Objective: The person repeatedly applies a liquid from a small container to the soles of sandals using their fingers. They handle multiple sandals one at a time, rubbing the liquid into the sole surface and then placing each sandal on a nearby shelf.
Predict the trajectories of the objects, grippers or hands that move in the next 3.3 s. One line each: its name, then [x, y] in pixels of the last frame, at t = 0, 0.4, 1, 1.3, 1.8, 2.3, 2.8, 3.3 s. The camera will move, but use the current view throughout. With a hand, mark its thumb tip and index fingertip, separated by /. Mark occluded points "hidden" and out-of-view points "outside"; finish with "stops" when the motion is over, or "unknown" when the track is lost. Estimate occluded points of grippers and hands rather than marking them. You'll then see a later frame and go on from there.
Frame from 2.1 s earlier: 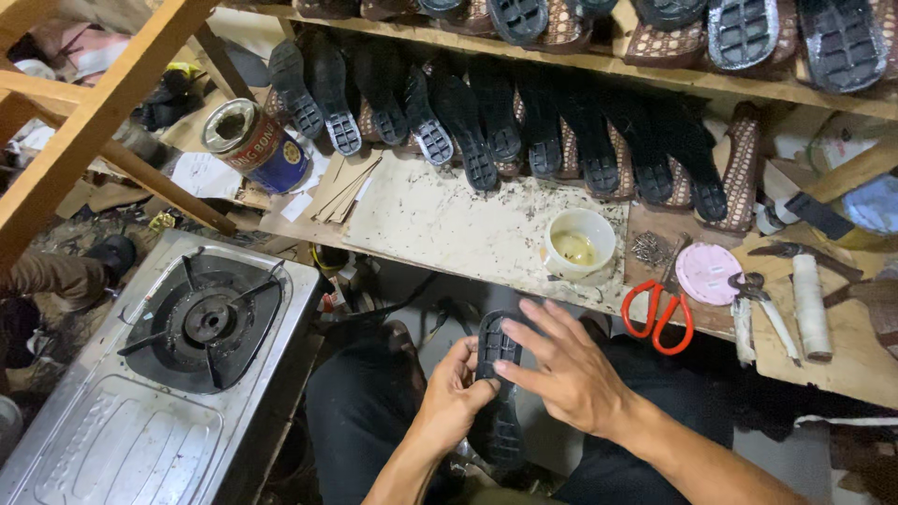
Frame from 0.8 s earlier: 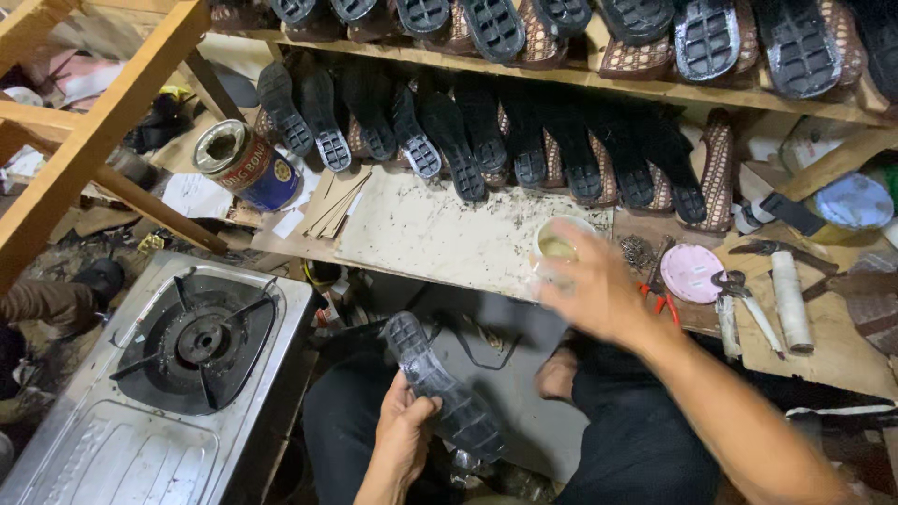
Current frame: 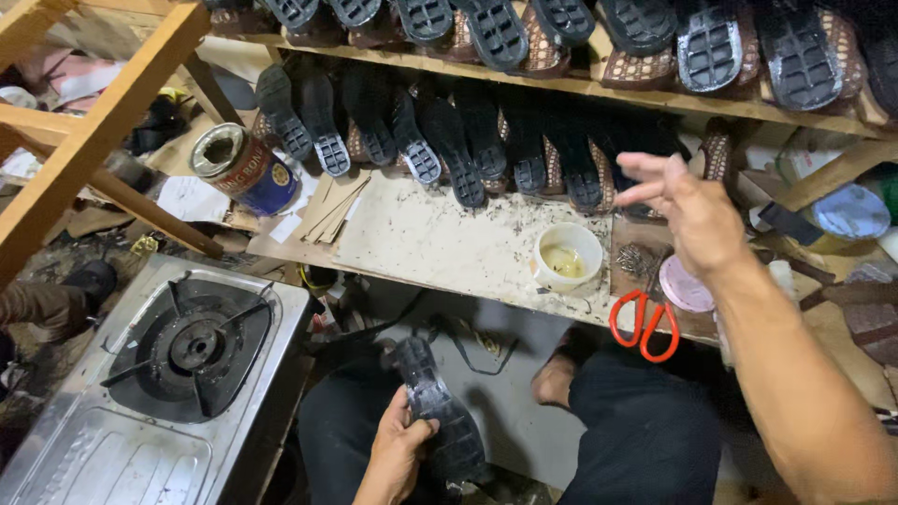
black rubber sandal sole: [436, 407] [477, 394] [497, 405] [485, 395] [479, 394] [486, 388] [465, 366] [486, 393]
left hand: [434, 426]/[435, 382] [471, 420]/[477, 365] [491, 432]/[502, 370] [484, 403]/[484, 358] [478, 423]/[476, 354] [471, 412]/[477, 346] [463, 396]/[465, 335] [479, 416]/[489, 352]
right hand: [670, 172]/[625, 174] [577, 319]/[565, 317] [543, 387]/[507, 373] [531, 412]/[512, 383] [528, 401]/[505, 376] [536, 395]/[508, 384] [534, 407]/[505, 410] [536, 419]/[510, 418]

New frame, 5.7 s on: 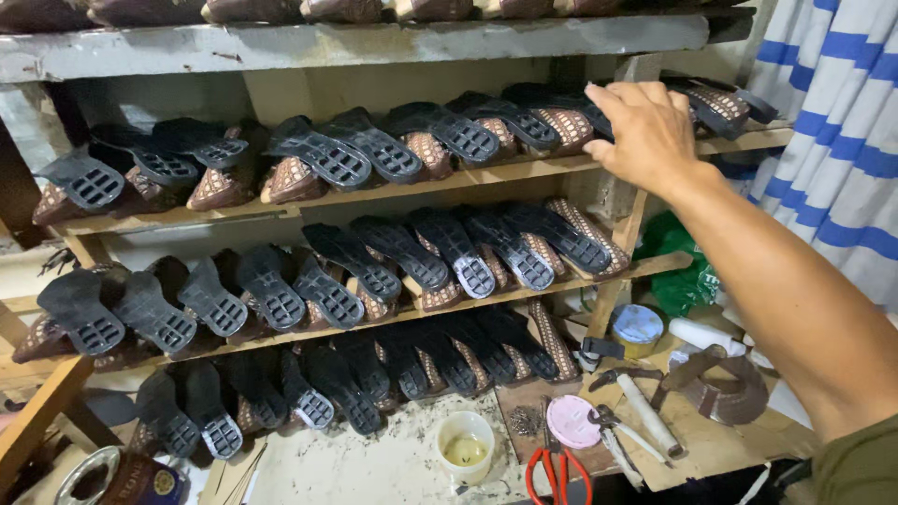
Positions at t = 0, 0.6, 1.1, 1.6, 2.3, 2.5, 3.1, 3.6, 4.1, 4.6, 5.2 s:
black rubber sandal sole: [568, 102] [685, 170] [556, 463] outside outside outside outside outside outside outside outside
right hand: [586, 149]/[588, 89] [678, 185]/[731, 124] outside outside outside outside outside outside outside outside [447, 453]/[459, 443]

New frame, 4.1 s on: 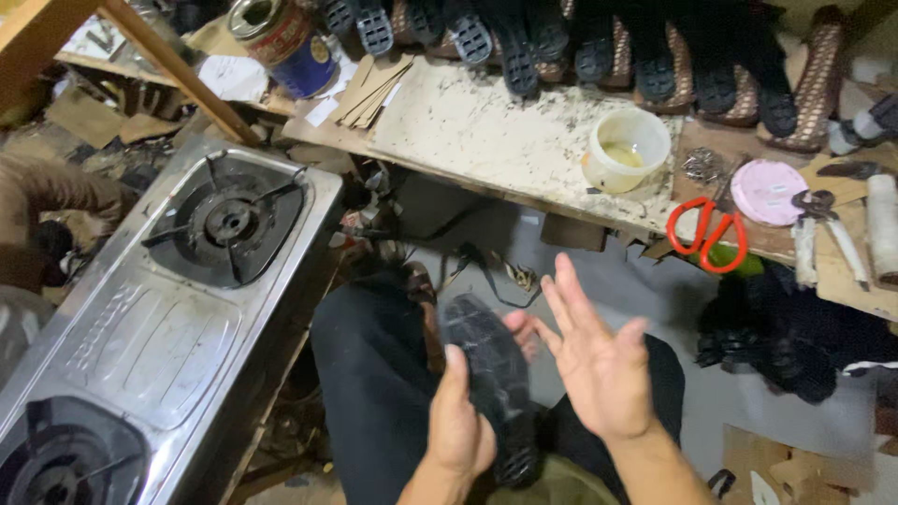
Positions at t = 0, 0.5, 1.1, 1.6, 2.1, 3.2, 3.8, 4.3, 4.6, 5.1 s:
black rubber sandal sole: [492, 386] [441, 381] [426, 370] [431, 368] [490, 372] [519, 406] [526, 413] [525, 390] [529, 395] [515, 392]
left hand: [451, 342]/[504, 319] [418, 351]/[455, 343] [400, 350]/[425, 330] [413, 347]/[436, 337] [476, 340]/[498, 327] [509, 384]/[536, 361] [515, 383]/[541, 370] [515, 374]/[531, 351] [526, 407]/[532, 353] [499, 378]/[519, 354]
right hand: [643, 324]/[563, 270] [599, 288]/[588, 247] [584, 158]/[593, 163] [644, 119]/[637, 151] [568, 350]/[549, 312] [574, 359]/[533, 341] [573, 373]/[547, 357] [551, 385]/[538, 336] [540, 387]/[526, 334] [554, 387]/[530, 368]

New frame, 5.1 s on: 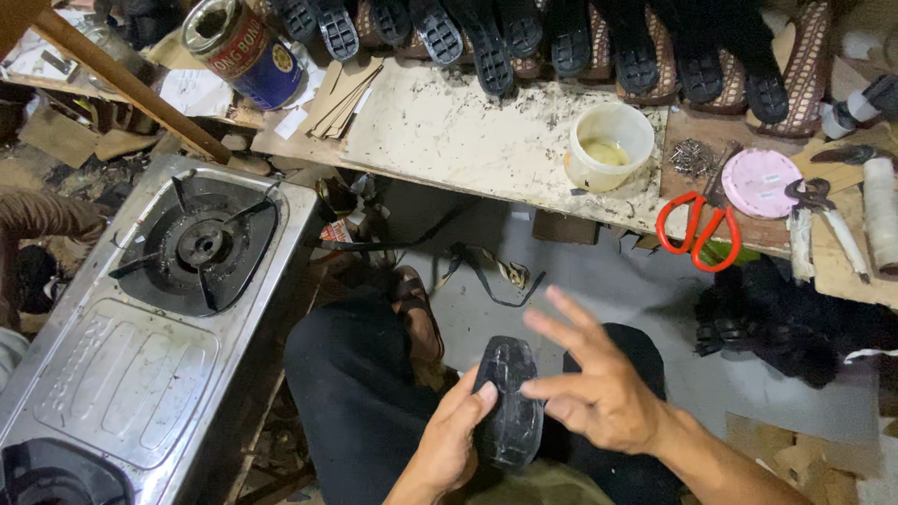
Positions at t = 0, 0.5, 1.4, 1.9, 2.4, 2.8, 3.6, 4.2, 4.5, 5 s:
black rubber sandal sole: [508, 403] [504, 396] [468, 360] [465, 372] [457, 371] [457, 371] [504, 380] [502, 376] [475, 341] [470, 359]
left hand: [491, 391]/[512, 362] [482, 372]/[507, 354] [433, 327]/[460, 314] [459, 385]/[460, 345] [443, 390]/[455, 355] [446, 392]/[450, 345] [489, 411]/[507, 353] [484, 395]/[495, 342] [460, 357]/[466, 321] [472, 398]/[488, 351]
right hand: [545, 400]/[520, 381] [553, 373]/[517, 346] [523, 429]/[514, 380] [559, 314]/[558, 266] [583, 138]/[602, 138] [645, 111]/[640, 117] [570, 360]/[533, 347] [554, 377]/[516, 371] [542, 413]/[525, 372] [531, 416]/[516, 365]

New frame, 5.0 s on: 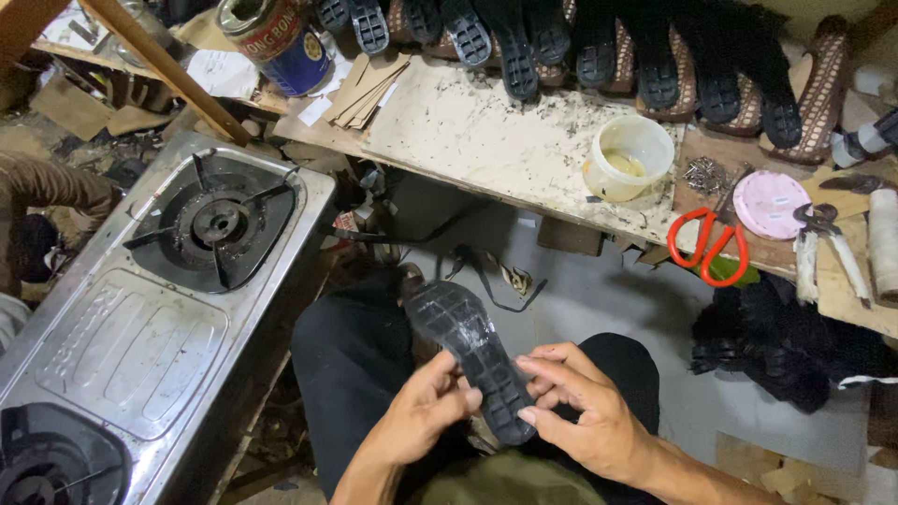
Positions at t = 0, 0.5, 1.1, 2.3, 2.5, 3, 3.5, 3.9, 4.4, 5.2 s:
black rubber sandal sole: [474, 356] [468, 360] [476, 342] [505, 356] [480, 363] [462, 369] [491, 368] [501, 377] [499, 379] [484, 358]
left hand: [474, 395]/[492, 350] [463, 384]/[483, 348] [467, 355]/[476, 318] [494, 394]/[505, 339] [478, 384]/[479, 340] [457, 385]/[454, 349] [480, 379]/[484, 319] [490, 395]/[500, 325] [491, 394]/[498, 324] [480, 370]/[480, 310]
right hand: [530, 417]/[519, 366] [545, 396]/[512, 399] [544, 399]/[509, 397] [546, 333]/[528, 274] [582, 219]/[593, 176] [598, 154]/[611, 159] [637, 231]/[603, 230] [558, 334]/[521, 318] [564, 367]/[525, 365] [551, 381]/[522, 373]

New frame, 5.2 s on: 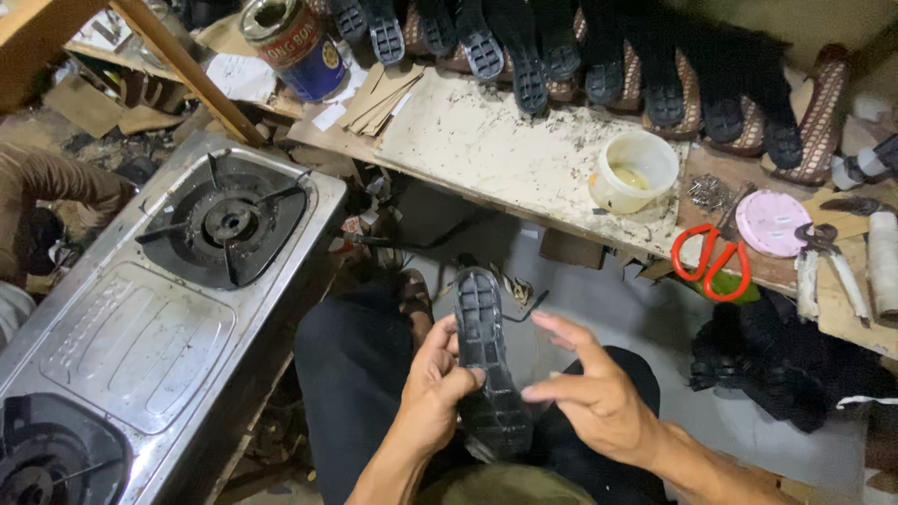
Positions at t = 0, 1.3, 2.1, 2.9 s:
black rubber sandal sole: [487, 365] [497, 387] [484, 370] [486, 346]
left hand: [483, 376]/[484, 317] [487, 404]/[499, 342] [485, 396]/[483, 331] [488, 378]/[482, 318]
right hand: [552, 390]/[525, 380] [547, 377]/[514, 363] [541, 387]/[521, 352] [542, 394]/[512, 394]

